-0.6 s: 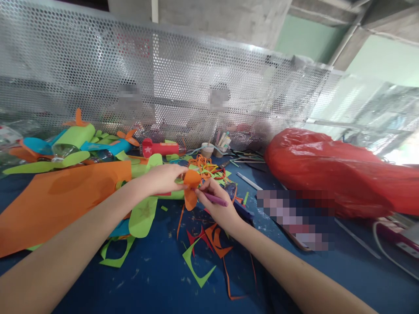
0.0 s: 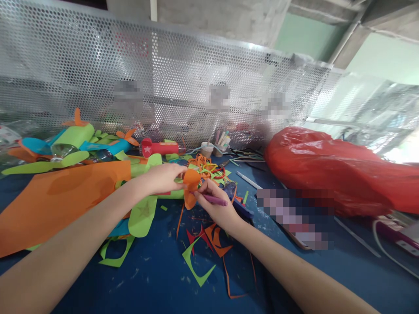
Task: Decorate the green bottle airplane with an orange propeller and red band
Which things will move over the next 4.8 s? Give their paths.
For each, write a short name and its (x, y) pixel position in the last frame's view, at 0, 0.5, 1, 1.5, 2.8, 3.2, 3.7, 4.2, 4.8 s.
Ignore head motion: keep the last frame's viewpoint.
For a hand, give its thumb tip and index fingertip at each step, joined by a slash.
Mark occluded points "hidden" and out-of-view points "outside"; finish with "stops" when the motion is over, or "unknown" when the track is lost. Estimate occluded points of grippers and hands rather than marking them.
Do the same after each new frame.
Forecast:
purple pen: (213, 199) (212, 199) (212, 200) (213, 200) (215, 199) (216, 199) (212, 201) (214, 199) (228, 194)
right hand: (195, 192)/(203, 196) (195, 192)/(203, 196) (195, 192)/(203, 196) (196, 192)/(204, 195) (197, 190)/(206, 195) (197, 190)/(205, 195) (196, 194)/(203, 198) (197, 192)/(205, 196) (210, 184)/(216, 191)

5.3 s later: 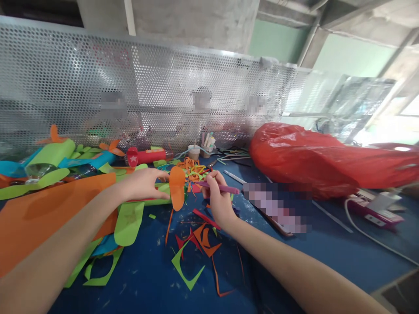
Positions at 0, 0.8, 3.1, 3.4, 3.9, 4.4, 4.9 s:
green bottle airplane with orange tail and red band: (145, 192) (138, 187) (167, 184) (165, 183) (172, 173) (180, 181) (186, 186)
purple pen: (218, 187) (208, 191) (206, 203) (206, 187) (205, 205) (207, 201) (192, 209)
left hand: (170, 196)/(172, 180) (164, 175)/(156, 155) (125, 160)/(132, 157) (123, 163)/(131, 160) unknown
right hand: (208, 175)/(209, 183) (198, 179)/(198, 183) (189, 190)/(192, 183) (195, 178)/(200, 181) (190, 198)/(190, 194) (192, 190)/(187, 189) (176, 205)/(183, 206)

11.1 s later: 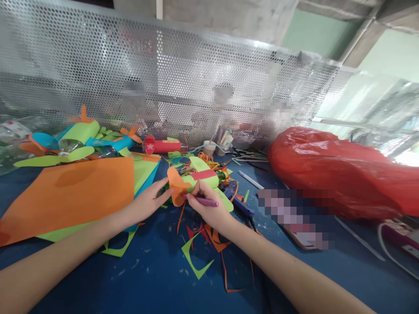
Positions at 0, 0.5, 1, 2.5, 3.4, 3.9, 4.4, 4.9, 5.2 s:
purple pen: (203, 201) (204, 200) (210, 196) (204, 197) (205, 196) (207, 201) (205, 200) stops
right hand: (188, 195)/(196, 199) (190, 193)/(198, 197) (193, 188)/(202, 194) (187, 188)/(195, 193) (188, 188)/(196, 192) (190, 193)/(199, 197) (190, 193)/(198, 198) (189, 192)/(197, 197) (186, 193)/(195, 198)

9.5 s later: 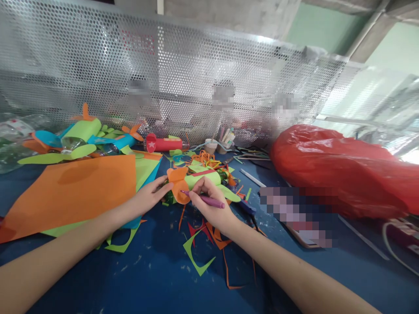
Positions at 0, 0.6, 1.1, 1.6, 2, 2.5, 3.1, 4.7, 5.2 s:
purple pen: (207, 200) (206, 199) (206, 199) (207, 200) (210, 198) (207, 200) (210, 198) (243, 182) (229, 183)
left hand: (173, 182)/(175, 177) (176, 186)/(179, 180) (176, 186)/(179, 181) (176, 187)/(179, 181) (176, 187)/(178, 183) (176, 187)/(179, 182) (176, 187)/(179, 182) (170, 196)/(176, 179) (169, 200)/(173, 183)
right hand: (191, 191)/(198, 195) (189, 191)/(198, 196) (189, 191)/(197, 197) (189, 192)/(197, 197) (194, 189)/(202, 195) (190, 191)/(199, 197) (192, 189)/(201, 195) (221, 168)/(226, 173) (212, 174)/(220, 179)

